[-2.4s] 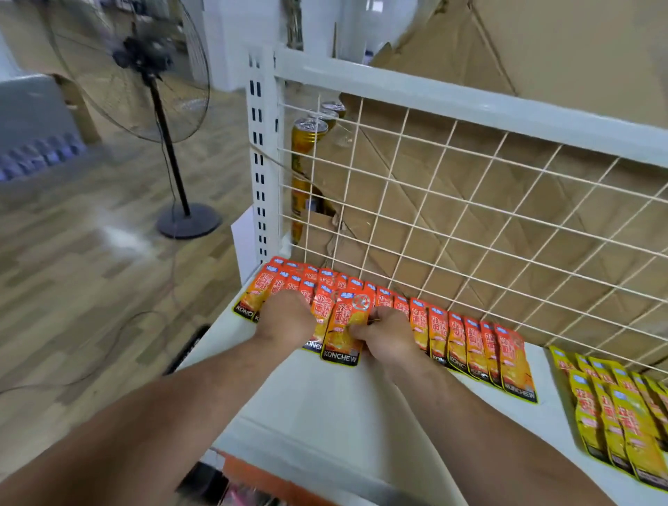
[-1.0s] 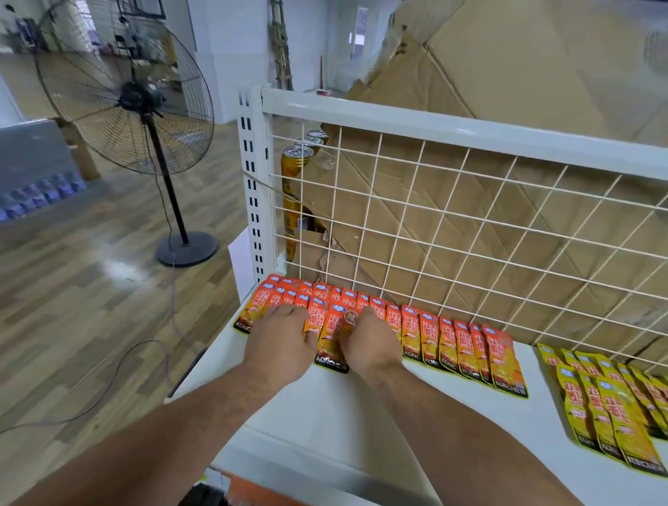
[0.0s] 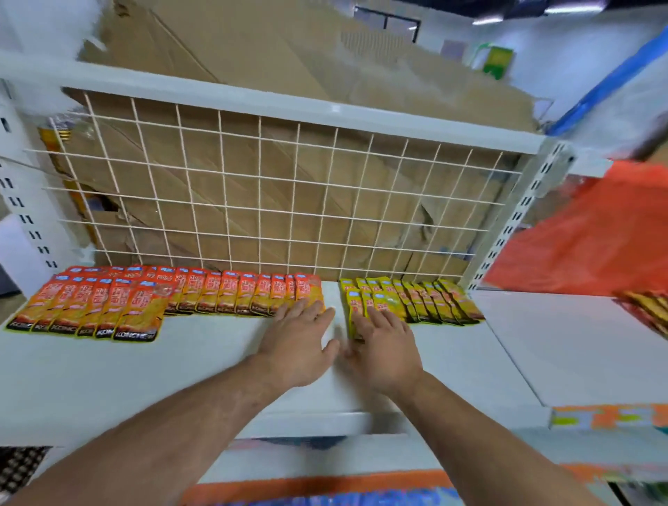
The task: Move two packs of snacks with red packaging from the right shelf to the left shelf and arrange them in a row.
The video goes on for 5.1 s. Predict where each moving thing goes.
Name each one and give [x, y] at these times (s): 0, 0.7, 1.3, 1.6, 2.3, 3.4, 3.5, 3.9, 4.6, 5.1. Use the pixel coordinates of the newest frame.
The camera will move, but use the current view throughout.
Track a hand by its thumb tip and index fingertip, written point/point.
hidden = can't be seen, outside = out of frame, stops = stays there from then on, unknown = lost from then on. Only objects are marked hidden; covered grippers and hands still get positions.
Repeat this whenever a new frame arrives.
red snack pack: hidden hidden hidden hidden outside outside outside [606, 374] [419, 346] [332, 319]
red snack pack: hidden hidden hidden hidden outside outside outside [610, 366] [435, 331] [346, 306]
left hand: [335, 337]/[331, 305] [595, 388]/[580, 351] outside outside outside outside [662, 341]/[664, 329] [577, 385]/[581, 375] [406, 360]/[408, 353] [322, 331]/[323, 328]
right hand: [338, 343]/[350, 309] [609, 391]/[613, 360] outside outside outside [665, 324]/[663, 319] [656, 332]/[664, 331] [587, 370]/[597, 370] [422, 342]/[441, 338] [341, 314]/[348, 314]

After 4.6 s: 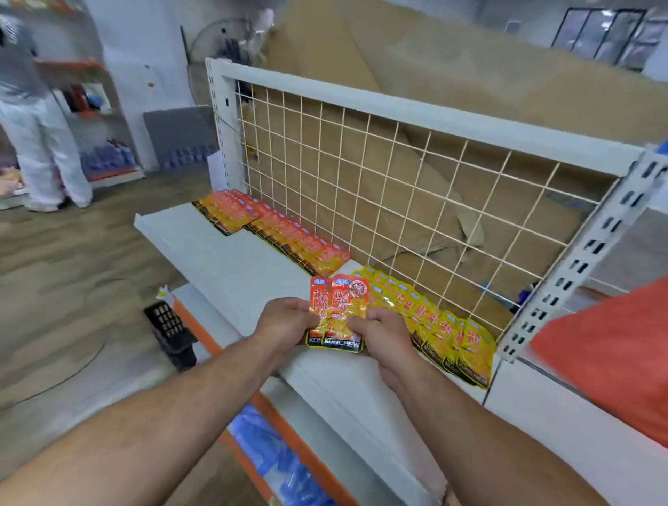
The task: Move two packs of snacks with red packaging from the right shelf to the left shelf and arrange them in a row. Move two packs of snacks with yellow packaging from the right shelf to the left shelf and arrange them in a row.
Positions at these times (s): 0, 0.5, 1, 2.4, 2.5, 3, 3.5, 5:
red snack pack: [319, 310] [296, 270] [258, 233] [246, 229] [246, 229] [250, 215] [241, 225] [241, 225]
red snack pack: [347, 312] [318, 270] [272, 236] [256, 233] [256, 233] [254, 230] stops
left hand: [318, 324]/[319, 318] [290, 273]/[290, 270] [246, 228]/[244, 222] [232, 208]/[238, 202] [232, 208]/[238, 201] [235, 218]/[242, 215] [287, 259]/[311, 247] outside
right hand: [344, 322]/[358, 327] [313, 271]/[320, 275] [267, 236]/[274, 234] [248, 229]/[248, 237] [248, 229]/[249, 236] [249, 222]/[253, 232] [277, 261]/[319, 260] outside

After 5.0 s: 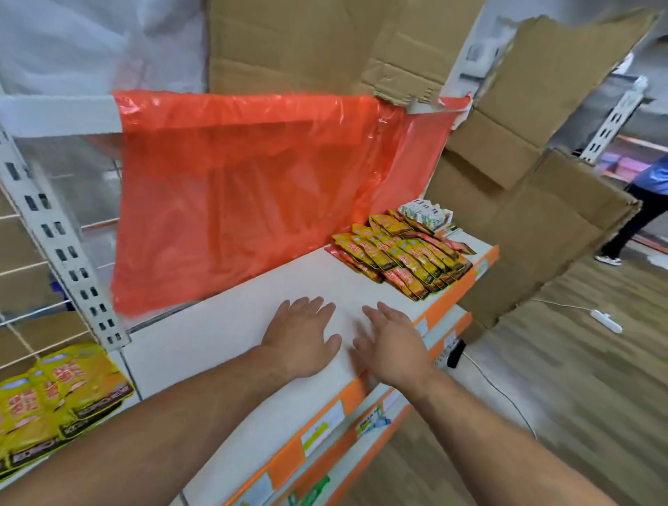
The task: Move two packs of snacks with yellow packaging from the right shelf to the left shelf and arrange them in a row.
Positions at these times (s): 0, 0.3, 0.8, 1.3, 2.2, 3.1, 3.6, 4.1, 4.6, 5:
yellow snack pack: hidden [358, 248] [365, 245] [337, 257] [210, 346] [17, 500] outside outside outside outside
yellow snack pack: hidden [377, 251] [375, 245] [358, 258] [234, 336] [79, 442] outside outside outside outside
left hand: [339, 331]/[334, 298] [358, 290]/[346, 274] [366, 258]/[367, 262] [345, 273]/[341, 267] [217, 347]/[212, 348] outside outside outside outside outside
right hand: [356, 336]/[367, 303] [376, 296]/[382, 275] [372, 259]/[376, 252] [362, 260]/[353, 256] [233, 342]/[253, 344] [87, 447]/[116, 441] outside/[33, 460] outside outside outside

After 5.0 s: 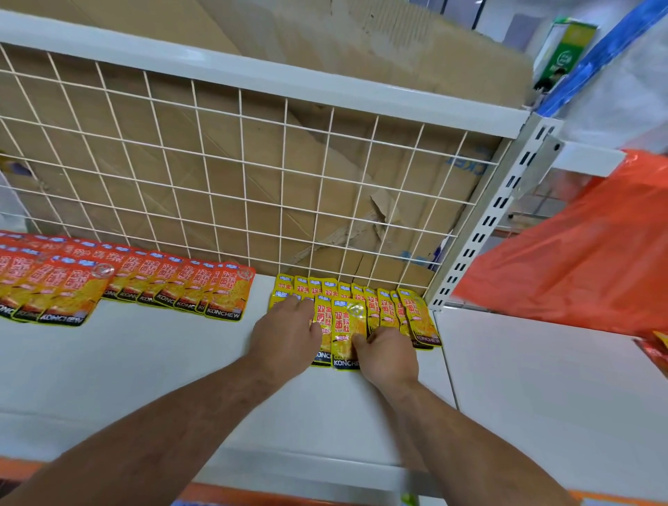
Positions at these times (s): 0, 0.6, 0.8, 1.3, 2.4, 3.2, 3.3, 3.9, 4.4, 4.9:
yellow snack pack: hidden hidden hidden hidden outside outside outside [643, 456] [482, 450] [403, 389]
yellow snack pack: hidden hidden hidden hidden outside outside outside outside [513, 444] [428, 381]
left hand: [315, 321]/[309, 317] [391, 364]/[392, 330] [443, 389]/[438, 347] [626, 474]/[598, 416] outside outside outside outside [494, 469]/[495, 463] [406, 399]/[407, 397]
right hand: [358, 333]/[366, 353] [400, 374]/[416, 346] [449, 393]/[468, 360] [642, 481]/[649, 441] outside outside outside outside [520, 463]/[528, 444] [428, 387]/[443, 374]

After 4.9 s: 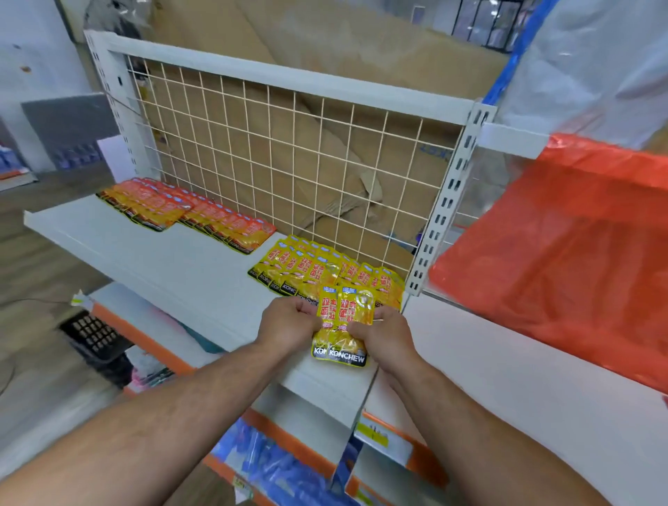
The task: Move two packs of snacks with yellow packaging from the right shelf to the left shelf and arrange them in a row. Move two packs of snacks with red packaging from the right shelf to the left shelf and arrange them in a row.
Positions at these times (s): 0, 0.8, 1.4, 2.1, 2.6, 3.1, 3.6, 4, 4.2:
yellow snack pack: [327, 321] [328, 290] stops
yellow snack pack: [354, 326] [349, 296] stops
left hand: [321, 324]/[320, 321] [318, 281]/[316, 277] [321, 265]/[317, 264] [312, 271]/[312, 262] [344, 292]/[357, 266] [418, 374]/[439, 345] outside/[609, 481] outside outside
right hand: [346, 325]/[363, 320] [345, 298]/[364, 296] [347, 295]/[363, 292] [352, 287]/[367, 282] [344, 307]/[366, 294] [425, 387]/[467, 373] outside outside outside

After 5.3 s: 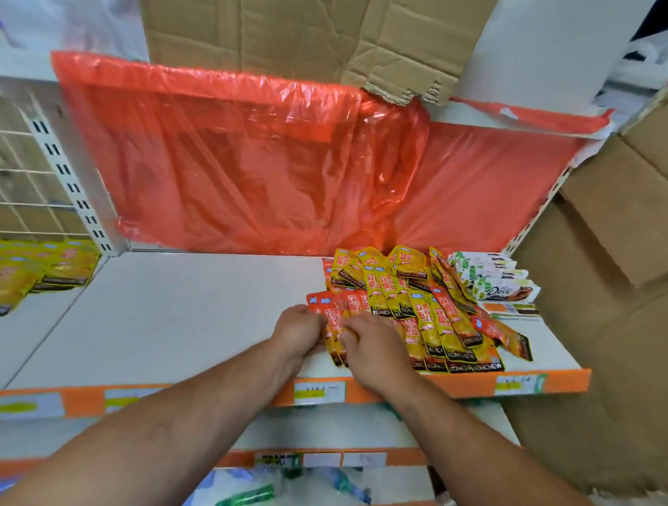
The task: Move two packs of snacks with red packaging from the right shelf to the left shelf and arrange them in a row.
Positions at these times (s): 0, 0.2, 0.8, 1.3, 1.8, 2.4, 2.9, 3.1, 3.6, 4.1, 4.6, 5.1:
red snack pack: [319, 313] [297, 319] [151, 346] outside outside outside outside outside outside outside outside outside
red snack pack: [337, 323] [320, 325] [173, 346] outside outside outside outside outside outside outside outside outside
left hand: [326, 328]/[336, 322] [302, 319]/[310, 321] [144, 366]/[141, 357] outside outside outside outside outside outside outside outside outside
right hand: [343, 331]/[341, 320] [322, 332]/[326, 313] [171, 350]/[172, 356] outside outside outside outside outside outside outside outside outside

